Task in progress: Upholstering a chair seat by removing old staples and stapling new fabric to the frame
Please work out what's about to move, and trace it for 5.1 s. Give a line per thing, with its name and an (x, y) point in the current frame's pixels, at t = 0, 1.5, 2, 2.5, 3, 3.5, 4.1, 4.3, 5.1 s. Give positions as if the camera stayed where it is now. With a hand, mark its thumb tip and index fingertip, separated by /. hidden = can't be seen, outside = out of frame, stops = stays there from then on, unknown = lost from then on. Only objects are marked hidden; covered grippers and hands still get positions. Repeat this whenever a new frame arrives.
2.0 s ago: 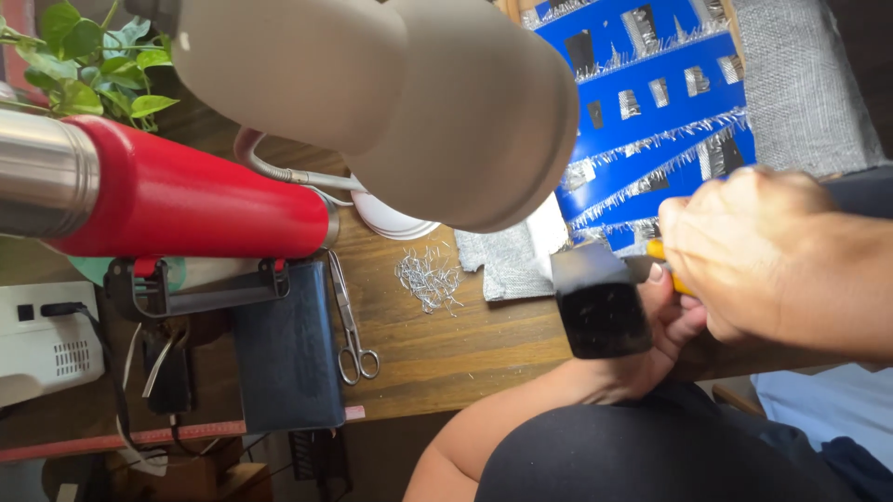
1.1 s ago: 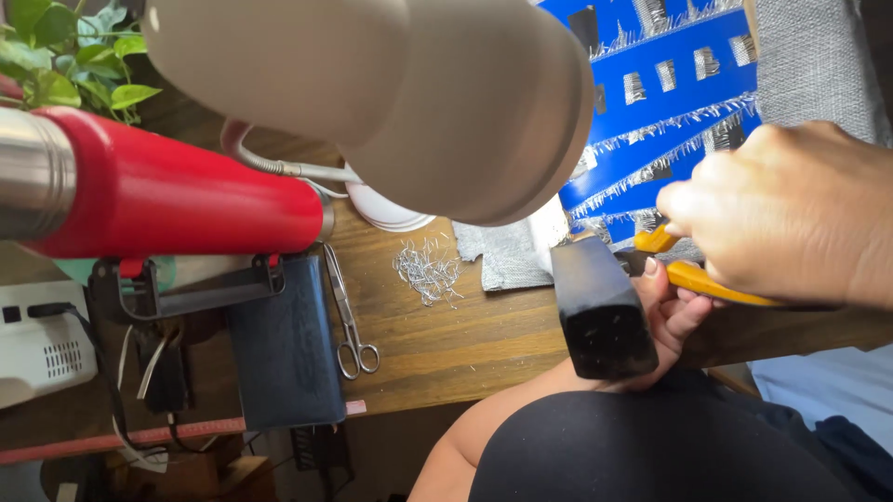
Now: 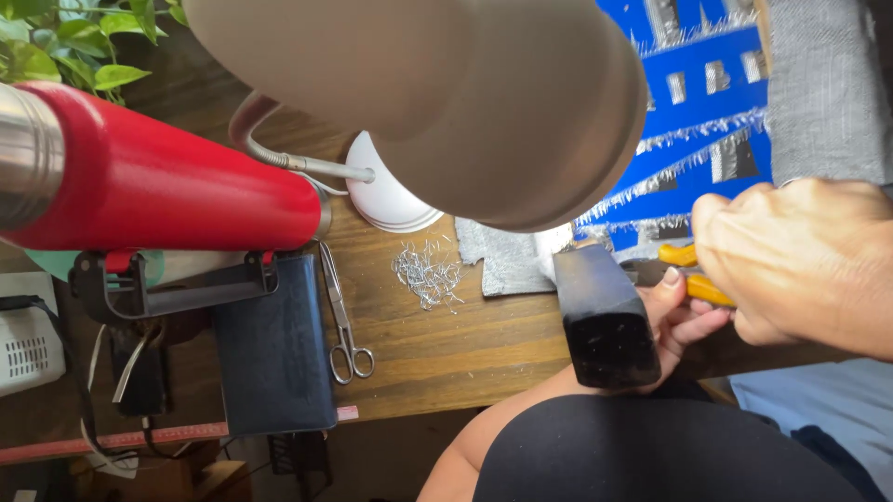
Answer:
yellow-handled cutting pliers: (681, 273) (652, 340) (665, 339) (668, 323) stops
metal staple-lifting tool with coiled handle: hidden hidden hidden (850, 404) outside outside outside outside (889, 354)
chair with blue webbing and grey fabric: (691, 119) (691, 119) (691, 119) (719, 122) stops
left hand: (675, 277)/(702, 292) (668, 331)/(647, 312) (660, 335)/(638, 319) (630, 307)/(659, 235) (643, 226)/(648, 225) (644, 219)/(633, 224) (651, 216)/(630, 231) (651, 214)/(631, 229) (658, 211)/(618, 229)

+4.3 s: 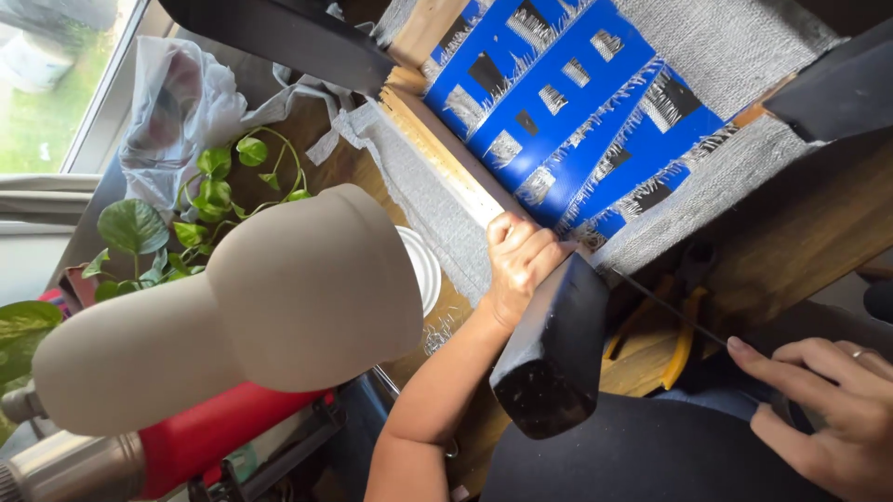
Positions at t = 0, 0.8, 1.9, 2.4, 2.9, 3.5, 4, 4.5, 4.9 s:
yellow-handled cutting pliers: (675, 307) (675, 307) (675, 307) (675, 307) (675, 307) (677, 304) (742, 376) (698, 335) (706, 324)
metal staple-lifting tool with coiled handle: (739, 351) (751, 330) (788, 397) (868, 269) outside stops
chair with blue webbing and grey fabric: (572, 123) (570, 124) (576, 124) (588, 113) (580, 121) stops
left hand: (572, 234)/(569, 251) (572, 232)/(555, 259) (581, 262)/(594, 219) (608, 308)/(621, 246) (588, 339)/(606, 268) (598, 333)/(603, 264) (591, 335)/(601, 266) (590, 331)/(603, 262) (595, 327)/(600, 263)
right hand: (766, 388)/(737, 342) (782, 373)/(742, 305) (748, 388)/(760, 341) unknown

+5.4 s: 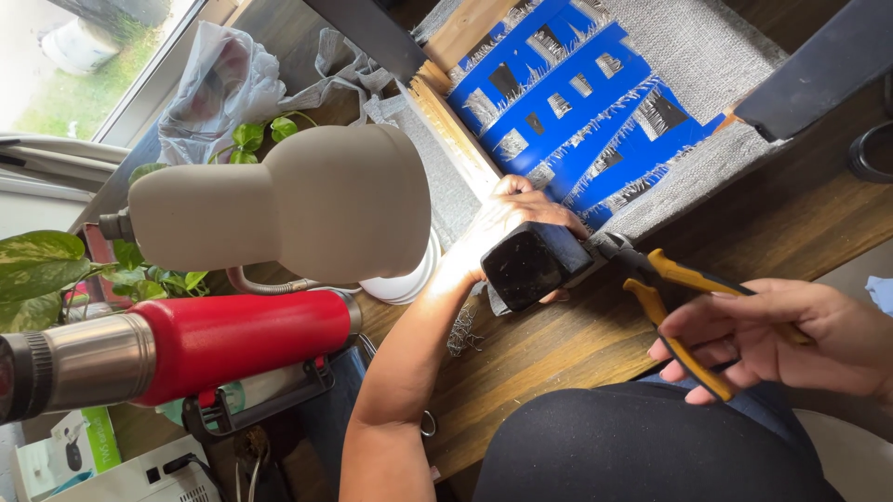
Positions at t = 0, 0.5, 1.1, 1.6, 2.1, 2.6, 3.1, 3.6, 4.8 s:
yellow-handled cutting pliers: (661, 286) (645, 309) (668, 351) (679, 336) (796, 272) (769, 244) (764, 245) (777, 233) (804, 209)
left hand: (573, 293)/(585, 243) (563, 227)/(588, 236) (553, 328)/(514, 307) (478, 326)/(478, 324) (606, 216)/(617, 167) (675, 211)/(687, 198) (665, 229)/(669, 219) (650, 202)/(623, 211) (623, 227)/(606, 221)
right hand: (721, 299)/(666, 327) (642, 336)/(634, 337) (675, 382)/(655, 339) (694, 360)/(682, 374) (793, 286)/(775, 290) (765, 257)/(755, 262) (758, 255)/(755, 264) (770, 242)/(769, 254) unknown

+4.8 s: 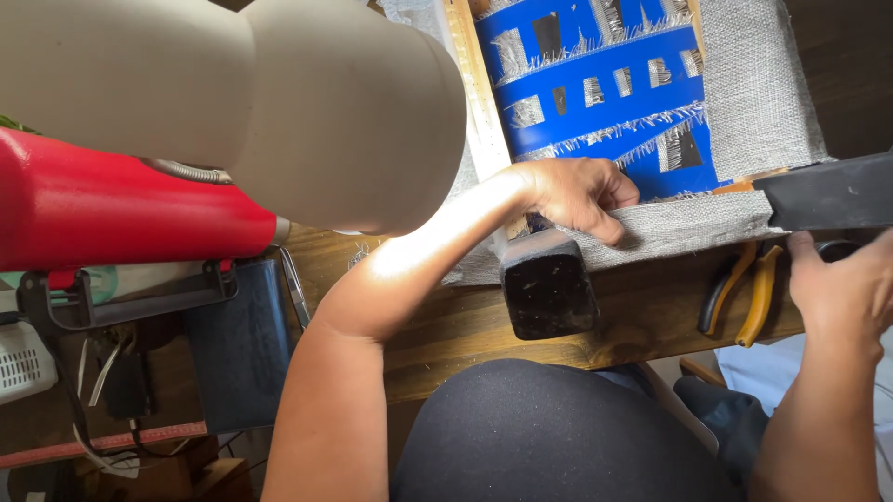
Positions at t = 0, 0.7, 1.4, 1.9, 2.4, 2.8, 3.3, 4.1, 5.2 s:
metal staple-lifting tool with coiled handle: hidden (803, 419) (787, 353) (785, 345) (717, 327) (716, 360) (712, 320) (659, 364) (703, 357)
left hand: (621, 243)/(609, 230) (607, 225)/(653, 198) (544, 304)/(590, 227) (626, 231)/(630, 208) (636, 234)/(637, 241) (608, 231)/(624, 244) (628, 235)/(625, 250) (626, 246)/(615, 255) (630, 238)/(612, 244)

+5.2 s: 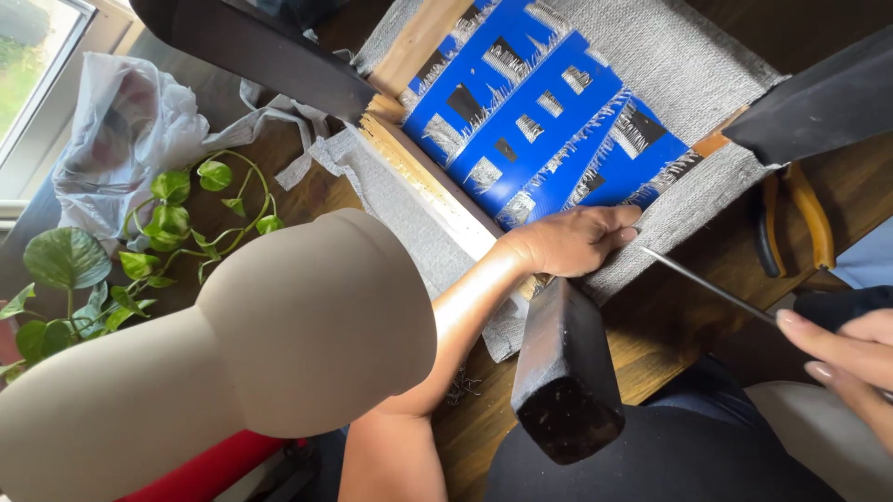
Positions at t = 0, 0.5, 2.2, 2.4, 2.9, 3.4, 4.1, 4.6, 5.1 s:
yellow-handled cutting pliers: (791, 206) (791, 206) (791, 206) (791, 206) (791, 206) (798, 323) (713, 293) (724, 286) (700, 295)
metal staple-lifting tool with coiled handle: (774, 322) (777, 327) hidden hidden outside stops
left hand: (633, 235)/(621, 248) (634, 233)/(617, 246) (641, 241)/(607, 247) (638, 235)/(601, 244) (638, 229)/(603, 242) (640, 228)/(606, 239) stops
right hand: (812, 357)/(771, 313) (823, 350)/(796, 318) (883, 128)/outside (864, 101)/outside (748, 245)/(840, 243) (805, 361)/(777, 356) (764, 292)/(731, 340) (773, 279)/(763, 322) (704, 341)/(714, 283)

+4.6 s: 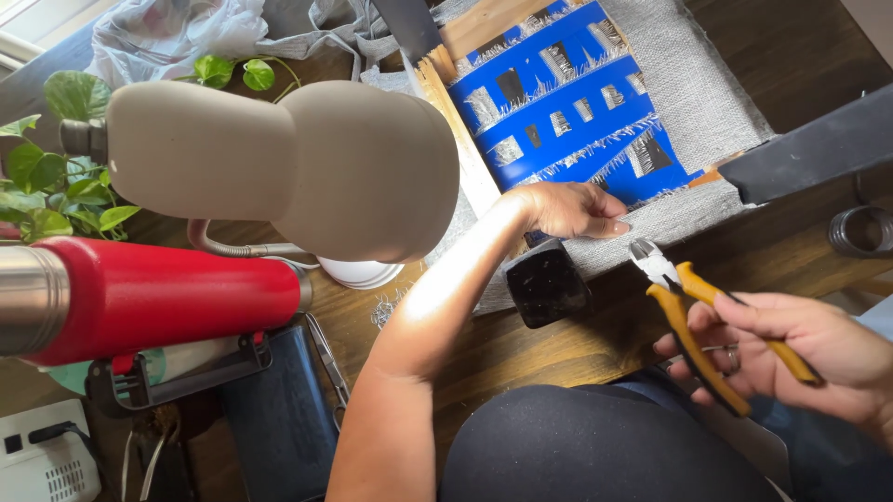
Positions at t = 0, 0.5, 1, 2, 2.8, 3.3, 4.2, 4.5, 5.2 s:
yellow-handled cutting pliers: (679, 293) (657, 303) (660, 307) (648, 287) (555, 361) (514, 365) (864, 314) (856, 283) (808, 262)
left hand: (627, 232)/(597, 233) (627, 235)/(598, 238) (628, 231)/(595, 230) (625, 232)/(594, 232) (499, 230)/(505, 233) (467, 344)/(465, 338) (722, 282)/(718, 285) (730, 294)/(729, 296) (648, 317)/(678, 297)
right hand: (720, 295)/(702, 328) (648, 342)/(670, 301) (694, 324)/(639, 321) (644, 322)/(629, 319) (566, 377)/(576, 374) (525, 376)/(544, 371) (861, 336)/(813, 312) (850, 302)/(811, 276) (798, 266)/(788, 260)

